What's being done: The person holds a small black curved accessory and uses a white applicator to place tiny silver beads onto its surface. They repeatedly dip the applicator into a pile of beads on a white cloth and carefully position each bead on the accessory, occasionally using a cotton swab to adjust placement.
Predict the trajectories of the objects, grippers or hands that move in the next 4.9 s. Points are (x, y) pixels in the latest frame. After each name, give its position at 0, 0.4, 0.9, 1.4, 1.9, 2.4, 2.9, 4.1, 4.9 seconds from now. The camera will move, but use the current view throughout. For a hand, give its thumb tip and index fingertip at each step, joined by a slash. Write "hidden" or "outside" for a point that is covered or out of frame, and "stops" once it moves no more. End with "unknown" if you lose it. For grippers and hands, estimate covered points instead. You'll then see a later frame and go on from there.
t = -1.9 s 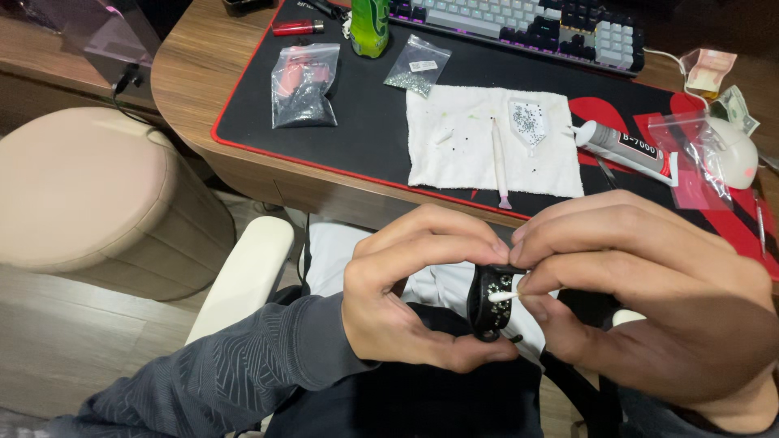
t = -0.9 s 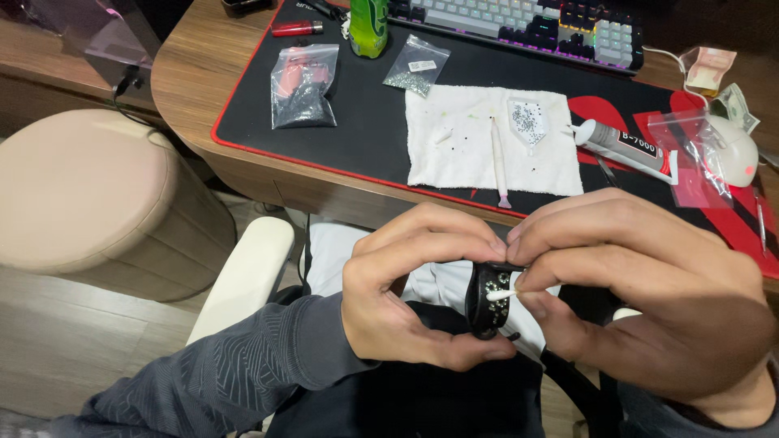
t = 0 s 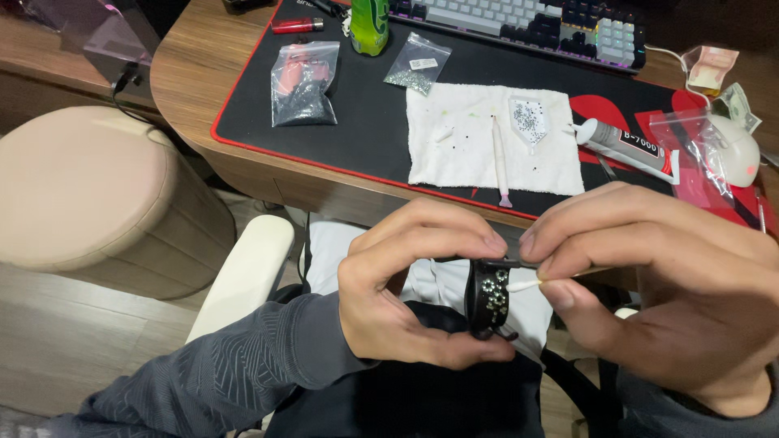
black curved clip with silver beads: (489, 297) (485, 287) (486, 286) (489, 283) (490, 283) (483, 269) (462, 233) (438, 235) (443, 244)
cotton swab: (542, 281) (529, 290) (531, 288) (623, 148) (660, 121) (666, 154) (606, 159) hidden hidden
white applicator pen: (500, 159) (500, 159) (500, 159) (500, 159) (500, 159) (500, 159) (500, 159) (626, 103) (601, 106)
left hand: (515, 348)/(495, 249) (513, 336)/(490, 242) (513, 335)/(488, 241) (513, 328)/(491, 243) (514, 320)/(493, 244) (500, 303)/(492, 230) (476, 257)/(466, 201) (454, 259)/(441, 207) (457, 269)/(448, 217)
right hand: (539, 269)/(543, 273) (532, 281)/(531, 278) (532, 282)/(533, 276) (624, 139)/(633, 142) (634, 115)/(643, 113) (644, 161)/(650, 155) (588, 163)/(586, 161) (594, 109)/(606, 105) (561, 112)/(558, 124)

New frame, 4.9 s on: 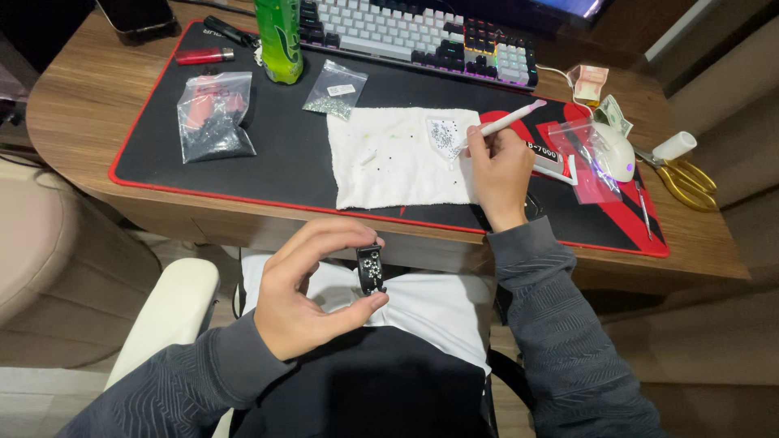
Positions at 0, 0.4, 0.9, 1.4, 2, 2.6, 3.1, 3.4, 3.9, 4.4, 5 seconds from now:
black curved clip with silver beads: (370, 269) (370, 269) (377, 268) (424, 225) (449, 272) stops
white applicator pen: (504, 123) (501, 123) (518, 119) (611, 85) (672, 241) (618, 263) (612, 255) (610, 245) (600, 253) (592, 255) (590, 256)
left hand: (387, 292)/(372, 242) (388, 291)/(371, 243) (393, 291)/(379, 238) (444, 253)/(429, 188) (474, 321)/(455, 212) (481, 328)/(456, 225) (479, 326)/(457, 228) stops
right hand: (473, 129)/(473, 140) (471, 130)/(470, 142) (488, 120)/(482, 124) (574, 86)/(559, 99) (555, 249)/(533, 240) (509, 258)/(504, 262) (515, 252)/(507, 264) (526, 255)/(510, 247) (505, 249)/(504, 266) stops

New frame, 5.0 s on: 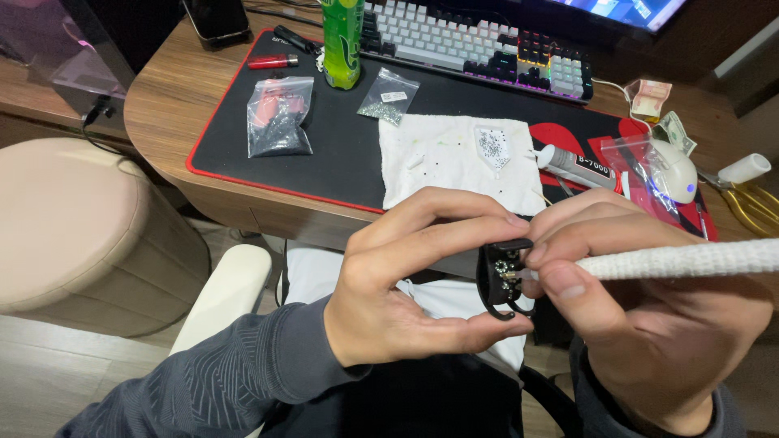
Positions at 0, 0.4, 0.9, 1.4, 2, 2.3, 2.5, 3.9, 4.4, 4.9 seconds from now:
black curved clip with silver beads: (502, 276) (503, 277) (502, 278) (496, 275) (487, 270) (440, 242) (440, 243) (445, 252) (453, 241) (457, 252)
white applicator pen: (655, 263) (655, 265) (658, 252) (688, 201) (673, 112) (571, 128) (565, 132) (549, 134) (610, 109) (625, 192)
left hand: (527, 324)/(513, 227) (527, 324)/(513, 227) (527, 325)/(513, 229) (519, 317)/(503, 226) (510, 309)/(498, 225) (456, 265)/(447, 212) (455, 267)/(449, 215) (461, 278)/(454, 225) (474, 268)/(456, 209) (481, 288)/(461, 210)
right hand: (556, 256)/(554, 273) (557, 256)/(553, 263) (577, 261)/(566, 262) (645, 206)/(620, 206) (605, 110)/(602, 119) (526, 135)/(523, 139) (523, 138)/(522, 142) (509, 149)/(509, 152) (564, 112)/(561, 124) (522, 219)/(514, 230)

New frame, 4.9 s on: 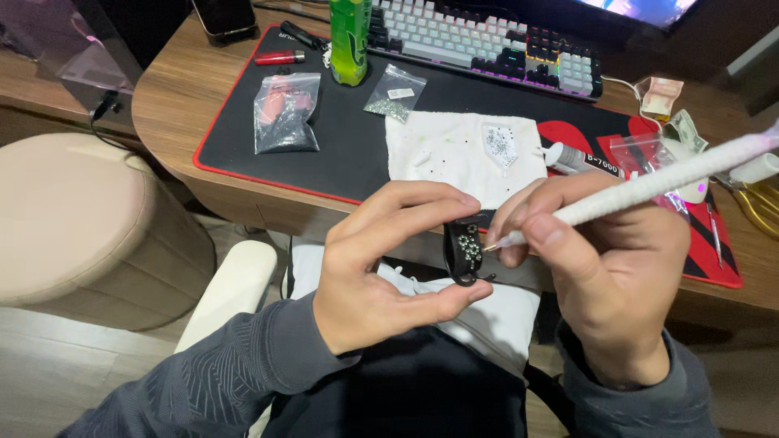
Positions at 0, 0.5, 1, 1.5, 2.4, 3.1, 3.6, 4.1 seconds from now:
white applicator pen: (639, 190) (628, 208) (628, 213) (625, 218) (630, 206) (593, 124) (557, 128) (552, 130)
left hand: (489, 286)/(469, 207) (490, 283)/(468, 206) (489, 285)/(469, 208) (490, 287)/(469, 209) (492, 288)/(473, 210) (470, 273)/(458, 210) stops
right hand: (532, 216)/(524, 228) (507, 226)/(507, 234) (501, 227)/(501, 236) (501, 230)/(500, 238) (523, 219)/(517, 230) (544, 130)/(543, 133) (517, 138)/(516, 144) (513, 141)/(513, 146)

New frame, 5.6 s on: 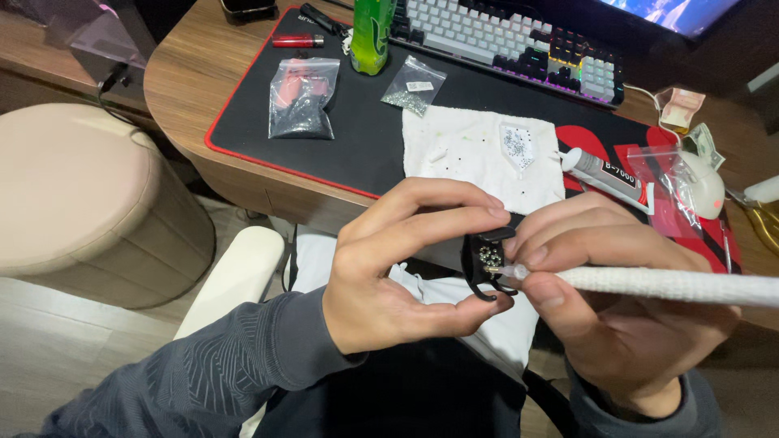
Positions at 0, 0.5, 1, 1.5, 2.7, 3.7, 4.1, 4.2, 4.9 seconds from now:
white applicator pen: (645, 283) (638, 306) (639, 311) (638, 309) (640, 305) (635, 308) (632, 311) stops
right hand: (533, 266)/(541, 255) (532, 283)/(539, 274) (518, 277)/(532, 269) (516, 277)/(527, 271) (518, 276)/(528, 271) (524, 277)/(536, 271) (514, 279)/(524, 273) (512, 275)/(521, 275) (518, 276)/(526, 273)

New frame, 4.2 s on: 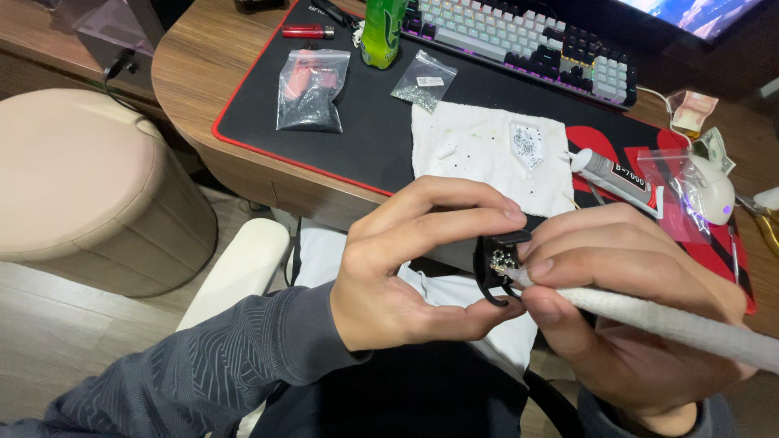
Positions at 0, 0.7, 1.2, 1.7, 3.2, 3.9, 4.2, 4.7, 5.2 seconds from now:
white applicator pen: (651, 316) (649, 319) (642, 355) (581, 359) (562, 369) (568, 367) (571, 364) (571, 365) (583, 361)
left hand: (524, 294)/(513, 221) (525, 295)/(514, 222) (520, 294)/(507, 220) (509, 282)/(503, 216) (510, 283)/(502, 217) (511, 278)/(502, 217) (512, 281)/(500, 218) (511, 280)/(503, 219) (518, 287)/(501, 219)
right hand: (527, 274)/(536, 275) (534, 276)/(542, 273) (543, 311)/(545, 282) (520, 307)/(517, 289) (503, 307)/(505, 289) (509, 303)/(509, 283) (513, 302)/(513, 280) (507, 298)/(509, 281) (521, 306)/(523, 278)

